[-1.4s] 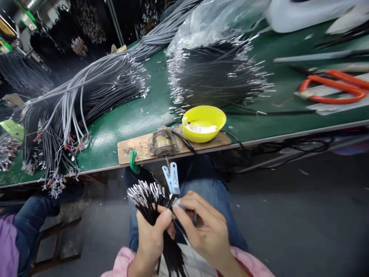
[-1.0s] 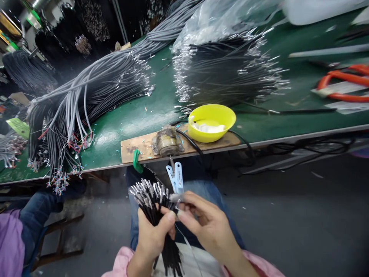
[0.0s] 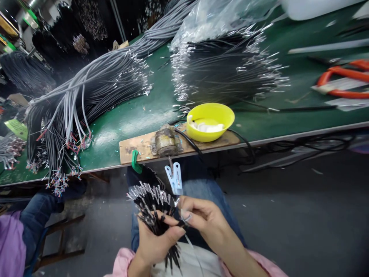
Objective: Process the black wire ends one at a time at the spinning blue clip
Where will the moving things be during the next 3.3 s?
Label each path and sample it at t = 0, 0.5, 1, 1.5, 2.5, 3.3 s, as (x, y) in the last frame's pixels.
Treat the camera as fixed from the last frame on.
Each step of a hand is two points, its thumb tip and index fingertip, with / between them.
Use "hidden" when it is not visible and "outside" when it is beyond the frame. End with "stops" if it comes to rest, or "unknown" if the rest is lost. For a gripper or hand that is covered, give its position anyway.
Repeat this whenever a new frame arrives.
bundle of black wires with silver tips: (156, 219) (156, 218) (155, 219) (143, 205) (151, 211) (154, 219)
left hand: (182, 224)/(174, 226) (178, 216)/(168, 229) (174, 220)/(175, 225) (171, 209)/(167, 211) (171, 210)/(169, 204) (169, 209)/(168, 224)
right hand: (178, 210)/(189, 225) (177, 218)/(173, 218) (186, 214)/(183, 219) (171, 163)/(166, 179) (180, 191)/(186, 205) (175, 208)/(172, 220)

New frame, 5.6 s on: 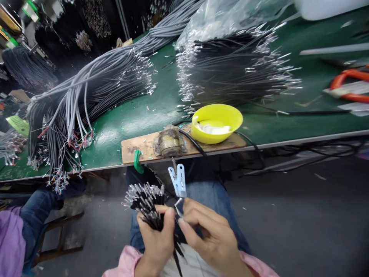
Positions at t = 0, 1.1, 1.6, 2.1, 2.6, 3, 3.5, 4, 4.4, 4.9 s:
bundle of black wires with silver tips: (153, 215) (158, 218) (156, 215) (146, 207) (150, 200) (151, 209) (162, 227) (160, 232) (159, 229) (158, 215)
left hand: (170, 206)/(169, 215) (175, 222)/(173, 232) (176, 219)/(175, 228) (171, 214)/(170, 213) (178, 203)/(179, 207) (175, 212)/(177, 212) (179, 232)/(168, 225) (179, 234)/(171, 229) (176, 230)/(165, 227) (179, 211)/(166, 213)
right hand: (181, 211)/(193, 236) (181, 210)/(190, 225) (185, 220)/(183, 226) (179, 166)/(169, 185) (170, 163)/(173, 179) (185, 179)/(194, 199) (162, 222)/(165, 229) (166, 221)/(171, 230) (169, 215)/(181, 232) (177, 199)/(184, 222)

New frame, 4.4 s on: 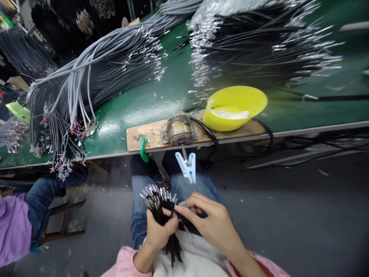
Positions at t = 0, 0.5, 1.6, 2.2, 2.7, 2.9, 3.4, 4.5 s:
bundle of black wires with silver tips: (161, 215) (163, 201) (160, 197) (161, 198) (161, 201) (159, 200) (162, 197) (154, 185)
left hand: (179, 215)/(168, 213) (185, 197)/(170, 199) (178, 196)/(166, 197) (181, 189)/(170, 195) (184, 197)/(172, 198) (180, 192)/(172, 204) (185, 195)/(177, 201) (185, 190)/(179, 195)
right hand: (173, 201)/(184, 217) (184, 185)/(190, 207) (180, 186)/(183, 195) (187, 189)/(187, 200) (183, 188)/(187, 198) (189, 191)/(189, 201) (192, 192)/(189, 196) (198, 143)/(183, 159)

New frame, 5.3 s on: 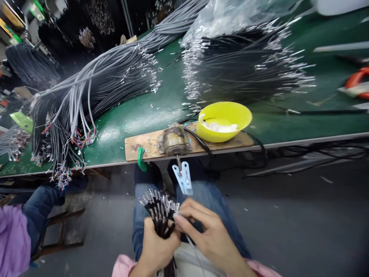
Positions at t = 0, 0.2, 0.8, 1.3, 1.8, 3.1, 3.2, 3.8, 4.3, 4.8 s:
bundle of black wires with silver tips: (161, 219) (157, 220) (157, 219) (158, 217) (158, 220) (158, 221) (158, 221) (151, 217) (158, 220) (157, 218)
left hand: (178, 224)/(176, 228) (175, 224)/(172, 224) (178, 215)/(170, 226) (179, 221)/(168, 219) (180, 219)/(172, 216) (176, 224)/(173, 224) (176, 225)/(173, 225) (168, 208)/(160, 213) (184, 219)/(178, 241) (177, 215)/(176, 217)
right hand: (174, 210)/(178, 226) (176, 209)/(182, 228) (176, 211)/(179, 219) (176, 205)/(182, 218) (176, 206)/(183, 222) (180, 209)/(187, 225) (179, 209)/(188, 229) (179, 212)/(180, 218) (180, 207)/(181, 218) (183, 206)/(184, 219)

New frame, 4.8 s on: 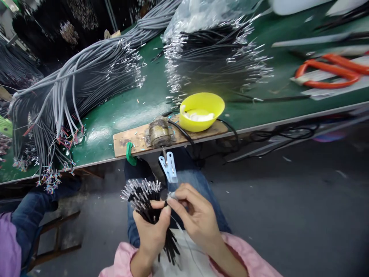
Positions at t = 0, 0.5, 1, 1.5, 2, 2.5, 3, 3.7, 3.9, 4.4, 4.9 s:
bundle of black wires with silver tips: (148, 210) (145, 207) (147, 202) (149, 197) (149, 203) (147, 204) (146, 202) (148, 202) (147, 201) (148, 203) (146, 205)
left hand: (167, 204)/(165, 206) (163, 202)/(164, 202) (169, 201)/(167, 201) (172, 198)/(170, 200) (167, 198)/(163, 204) (164, 198)/(158, 199) (161, 196)/(160, 199) (163, 194)/(159, 200) (163, 194)/(161, 201) (164, 193)/(163, 203) (164, 195)/(163, 205)
right hand: (171, 195)/(172, 207) (174, 197)/(173, 196) (178, 195)/(176, 204) (179, 189)/(171, 193) (174, 195)/(176, 207) (173, 190)/(171, 199) (172, 191)/(168, 202) (169, 190)/(168, 204) (168, 190)/(168, 203) (169, 197)/(172, 211) (169, 190)/(170, 200)

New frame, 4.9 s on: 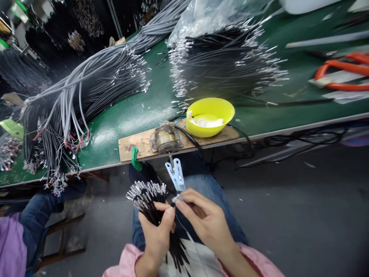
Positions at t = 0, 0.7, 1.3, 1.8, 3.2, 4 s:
bundle of black wires with silver tips: (153, 212) (157, 213) (156, 214) (155, 213) (148, 201) (159, 218)
left hand: (172, 203)/(171, 214) (175, 211)/(175, 220) (180, 219)/(177, 219) (172, 214)/(176, 221) (177, 205)/(176, 205) (180, 214)/(179, 211)
right hand: (177, 198)/(178, 209) (185, 207)/(186, 221) (180, 205)/(188, 220) (180, 210)/(180, 217) (192, 158)/(180, 176) (182, 200)/(183, 201)

